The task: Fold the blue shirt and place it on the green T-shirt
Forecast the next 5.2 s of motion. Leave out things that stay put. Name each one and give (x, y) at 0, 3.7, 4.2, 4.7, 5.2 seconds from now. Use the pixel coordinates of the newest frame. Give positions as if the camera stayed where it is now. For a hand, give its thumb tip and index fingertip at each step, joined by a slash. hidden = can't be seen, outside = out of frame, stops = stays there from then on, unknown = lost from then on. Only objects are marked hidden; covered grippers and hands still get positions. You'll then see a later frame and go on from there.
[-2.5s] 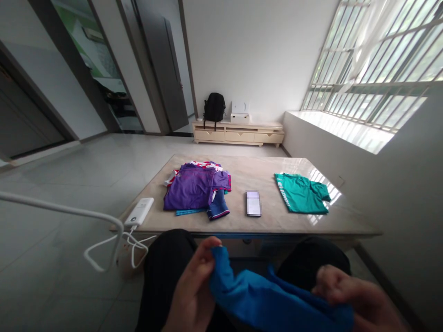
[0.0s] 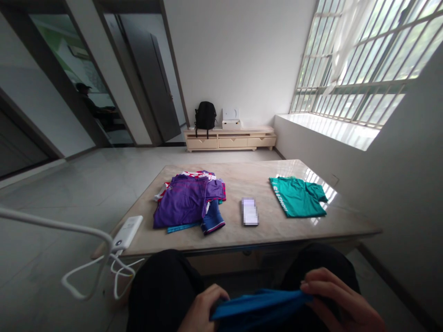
blue T-shirt: (262, 308) (345, 245) (293, 225) (287, 224) (286, 224)
left hand: (220, 320)/(230, 310) (288, 216)/(287, 215) (270, 243)/(268, 241) (274, 263)/(274, 258) (268, 267)/(271, 267)

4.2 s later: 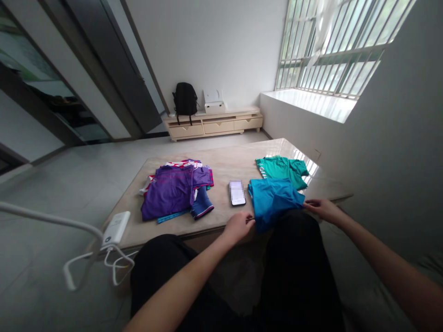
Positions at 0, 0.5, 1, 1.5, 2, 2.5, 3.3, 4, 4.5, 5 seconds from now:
blue T-shirt: (276, 200) (271, 200) (271, 200) (271, 200) (271, 198) (272, 197) (288, 254) (272, 231) (272, 264) (267, 269)
left hand: (255, 219)/(254, 217) (260, 235)/(261, 231) (255, 239)/(258, 239) (258, 237)/(261, 238) (263, 229)/(263, 222) (266, 231)/(263, 218) (252, 263)/(256, 243) (267, 238)/(267, 228) (269, 268)/(265, 262) (264, 277)/(260, 270)
right hand: (302, 200)/(304, 201) (276, 204)/(276, 196) (275, 201)/(277, 200) (277, 202)/(278, 200) (274, 199)/(275, 194) (285, 205)/(284, 202) (326, 218)/(320, 211) (294, 232)/(291, 220) (279, 244)/(269, 246) (267, 259)/(264, 266)

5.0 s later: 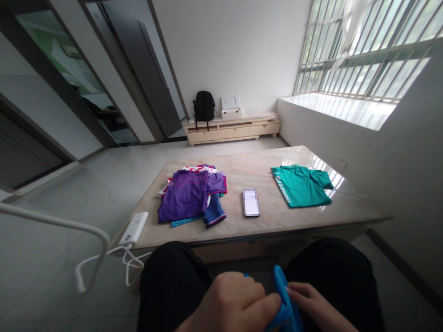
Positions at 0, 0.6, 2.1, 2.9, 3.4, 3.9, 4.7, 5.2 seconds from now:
blue T-shirt: (285, 301) (283, 298) (288, 295) (287, 282) (279, 288) (282, 290) (276, 268) (302, 216)
left hand: (284, 321)/(279, 307) (282, 315)/(277, 300) (271, 306)/(268, 291) (254, 283)/(255, 271) (258, 293)/(259, 279) (260, 296)/(259, 284) (248, 274)/(243, 264) (278, 182)/(267, 178)
right hand: (284, 285)/(280, 292) (290, 275)/(282, 270) (308, 271)/(301, 270) (329, 265)/(322, 261) (310, 266)/(306, 262) (300, 267)/(294, 257) (320, 257)/(314, 237) (343, 170)/(340, 167)

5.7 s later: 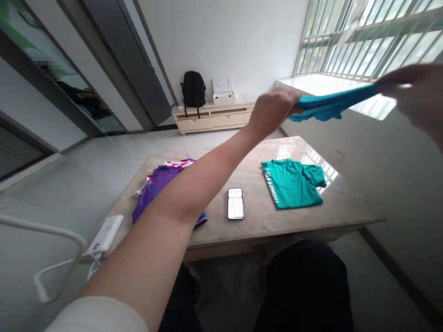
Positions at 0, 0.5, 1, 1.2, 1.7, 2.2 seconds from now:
blue T-shirt: (329, 103) (294, 181) (292, 185) stops
purple shirt: (158, 187) (158, 187) (158, 187) (162, 195) (151, 200) outside
left hand: (300, 106)/(283, 101) (276, 211)/(278, 209) (183, 202)/(179, 194) (177, 207)/(176, 199) (185, 212)/(186, 212) outside

